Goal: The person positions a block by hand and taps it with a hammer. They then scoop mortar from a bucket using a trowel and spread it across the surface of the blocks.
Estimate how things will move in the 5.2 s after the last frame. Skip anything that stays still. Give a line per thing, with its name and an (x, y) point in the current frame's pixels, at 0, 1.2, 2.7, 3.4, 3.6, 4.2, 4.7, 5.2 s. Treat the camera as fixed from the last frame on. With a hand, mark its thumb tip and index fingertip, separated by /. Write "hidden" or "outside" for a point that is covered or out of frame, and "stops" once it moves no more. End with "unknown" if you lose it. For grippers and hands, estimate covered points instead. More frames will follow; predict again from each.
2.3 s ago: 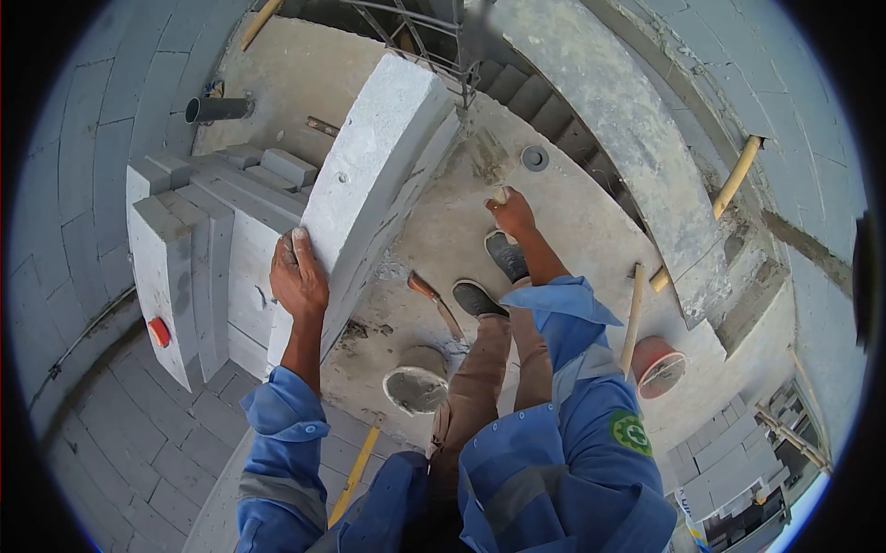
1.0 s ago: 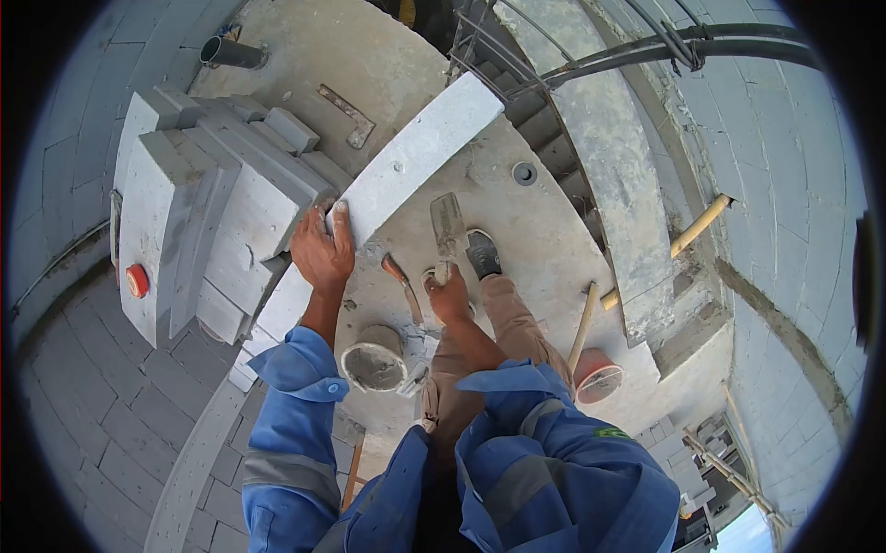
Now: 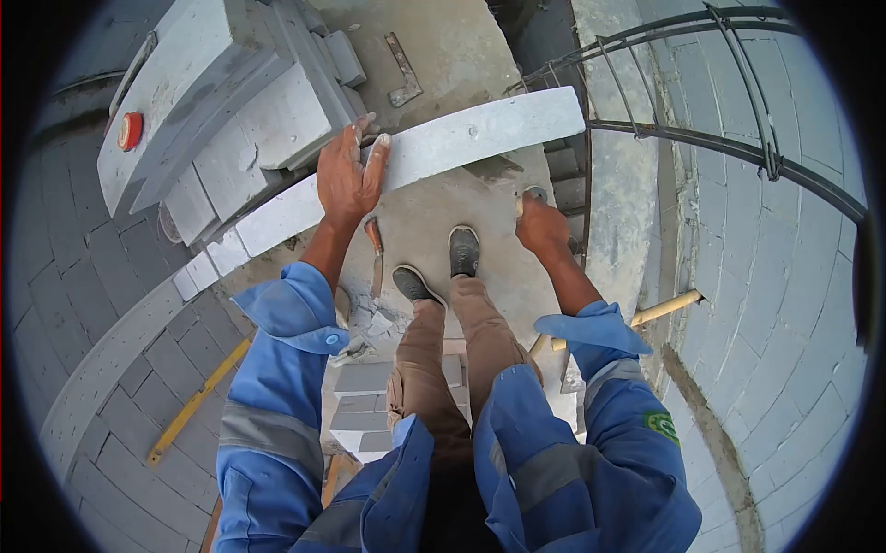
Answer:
steel trowel with wooden handle: (509, 180) (497, 184) (306, 306) (324, 322) stops
left hand: (385, 142)/(368, 122) (467, 345)/(453, 341) (426, 384)/(430, 380) (445, 379)/(447, 366) (449, 359)/(455, 349) (423, 345)/(431, 332) (428, 348)/(439, 330) (430, 354)/(437, 343)
right hand: (519, 222)/(527, 205) (492, 205)/(501, 201) (330, 317)/(323, 304) (330, 319)/(328, 311) (329, 316)/(326, 309) (326, 320)/(327, 313) (324, 322)/(324, 316) (327, 314)/(318, 312)

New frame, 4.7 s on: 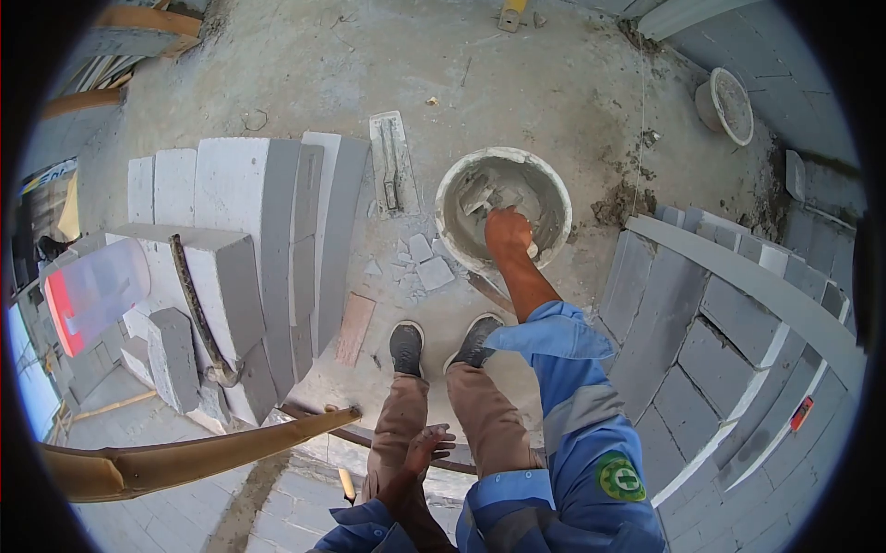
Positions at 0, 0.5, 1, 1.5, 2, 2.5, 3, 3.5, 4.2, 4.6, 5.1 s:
steel trowel with wooden handle: (483, 198) (502, 223) (640, 343) (675, 367) (664, 333) (670, 373) (624, 336) (498, 209) (517, 221) (651, 367) (665, 412)
left hand: (438, 430)/(446, 427) (432, 435)/(437, 431) (435, 428)/(438, 422) (434, 422)/(433, 414) (417, 417)/(416, 412) (441, 423)/(440, 417) (436, 430)/(434, 422) (436, 456)/(430, 437) (430, 446)/(416, 429) (419, 446)/(417, 425) (420, 457)/(423, 436)
right hand: (497, 222)/(502, 218) (523, 269)/(530, 246) (610, 363)/(622, 358) (640, 383)/(639, 384) (639, 353)/(639, 354) (641, 392)/(641, 395) (598, 371)/(603, 368) (509, 239)/(512, 235) (530, 267)/(538, 257) (621, 392)/(626, 388) (633, 430)/(630, 429)

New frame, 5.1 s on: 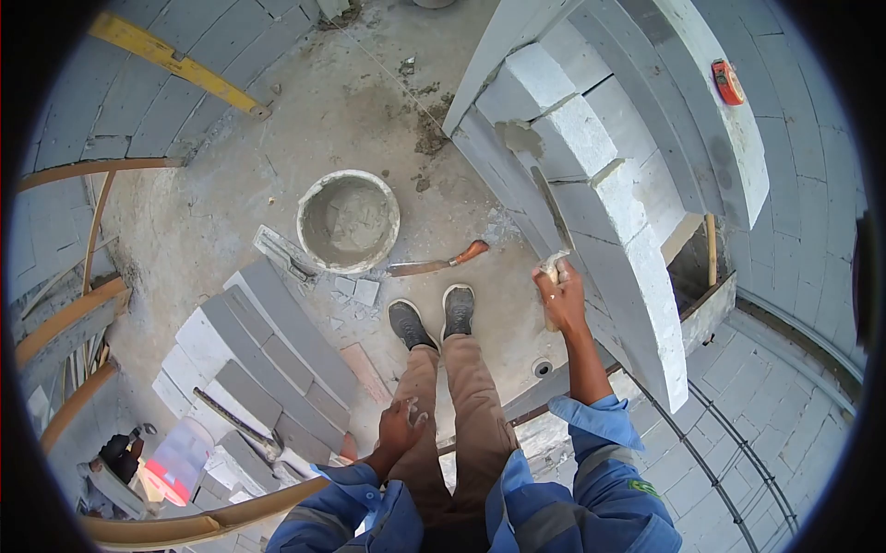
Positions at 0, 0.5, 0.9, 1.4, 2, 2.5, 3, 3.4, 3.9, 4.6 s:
steel trowel with wooden handle: (555, 228) (531, 181) (570, 201) (527, 183) (531, 228) (552, 245) (547, 217) (543, 241) (503, 168) (516, 189)
left hand: (424, 417)/(414, 400) (431, 415)/(417, 397) (443, 410)/(429, 394) (442, 402)/(426, 387) (450, 401)/(432, 386) (442, 395)/(426, 381) (446, 396)/(430, 384) (448, 396)/(431, 385) (448, 393)/(433, 386) (454, 391)/(437, 383)
right hand: (535, 267)/(540, 269) (510, 223)/(519, 226) (536, 234)/(544, 235) (522, 229)/(534, 223) (537, 262)/(546, 252) (541, 280)/(546, 282) (541, 254)/(547, 253) (533, 276)/(541, 271) (500, 204)/(508, 205) (514, 228)/(521, 230)

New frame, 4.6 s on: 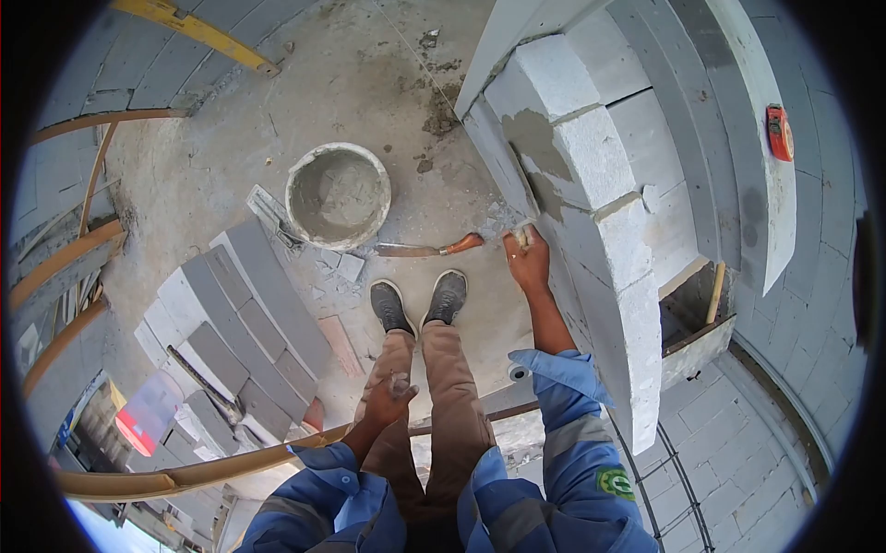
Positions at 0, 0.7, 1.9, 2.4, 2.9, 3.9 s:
steel trowel with wooden handle: (516, 194) (511, 191) (523, 248) (529, 239) (552, 267) (485, 156)
left hand: (415, 390)/(401, 378) (415, 384)/(401, 374) (407, 379)/(396, 373) (406, 373)/(394, 363) (401, 377)/(390, 366) (412, 374)/(400, 365)
right hand: (506, 237)/(514, 239) (498, 233)/(511, 230) (506, 280)/(512, 287) (484, 261)/(483, 268) (527, 293)/(529, 298) (468, 189)/(477, 195)

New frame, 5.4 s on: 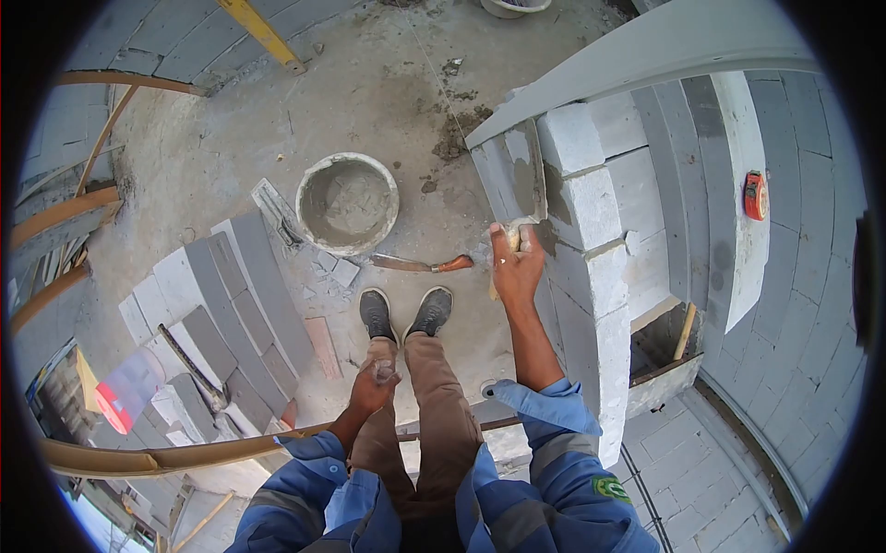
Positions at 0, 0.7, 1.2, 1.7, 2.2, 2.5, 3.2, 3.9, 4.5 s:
steel trowel with wooden handle: (525, 191) (537, 193) (492, 226) (480, 189) (446, 199) (377, 215) (396, 217) (483, 293) (509, 280)
white bucket of mortar: (346, 203) (346, 203) (346, 203) (346, 203) (346, 203) (352, 207) (384, 238) (350, 205) (348, 203)
left hand: (399, 375)/(388, 366) (395, 379)/(383, 368) (402, 377)/(391, 368) (415, 334)/(411, 308) (364, 240)/(362, 209) (315, 188)/(312, 181) (366, 227)/(366, 212) (338, 185)/(326, 170) (477, 240)/(491, 226)
right hand: (495, 228)/(500, 237) (510, 239)/(514, 242) (473, 257)/(480, 257) (462, 210)/(468, 216) (440, 228)/(447, 224) (411, 236)/(412, 230) (404, 245)/(418, 238) (475, 312)/(484, 315) (497, 299)/(506, 300)

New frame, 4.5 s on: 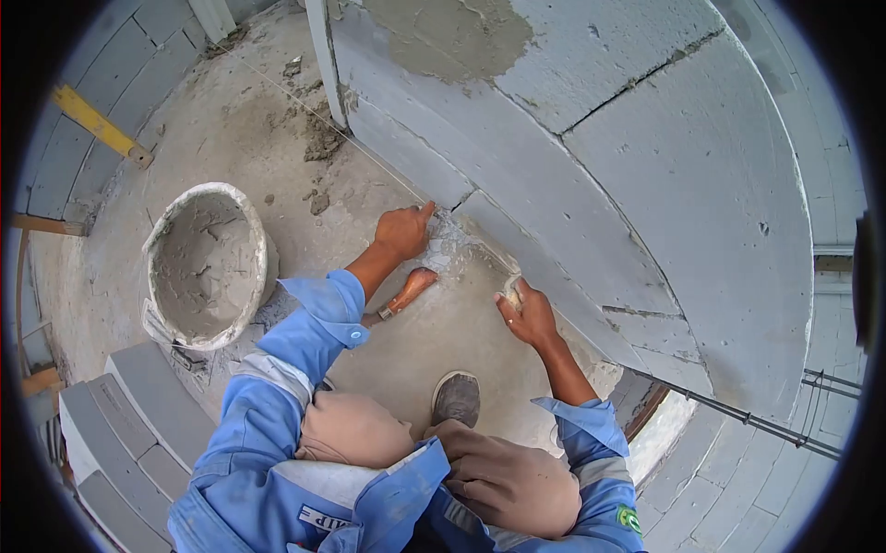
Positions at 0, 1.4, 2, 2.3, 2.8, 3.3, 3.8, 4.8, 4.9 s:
steel trowel with wooden handle: (497, 259) (493, 236) (468, 246) (470, 244) (456, 240) (535, 242) (574, 293) (255, 244) (252, 233)
white bucket of mortar: (209, 265) (209, 265) (209, 265) (209, 265) (209, 265) (209, 265) (209, 265) (263, 269) (272, 275)
left hand: (421, 236)/(427, 206) (414, 248)/(424, 210) (415, 251)/(424, 212) (416, 254)/(423, 212) (416, 252)/(425, 211) (415, 250)/(428, 206) (405, 259)/(413, 206) (183, 283)/(189, 265) (199, 286)/(201, 264)
right hand: (498, 297)/(512, 293) (490, 278)/(502, 281) (474, 280)/(486, 274) (476, 277)/(489, 271) (462, 269)/(474, 268) (520, 291)/(528, 296) (562, 334)/(565, 341) (307, 266)/(305, 254) (294, 259)/(293, 246)

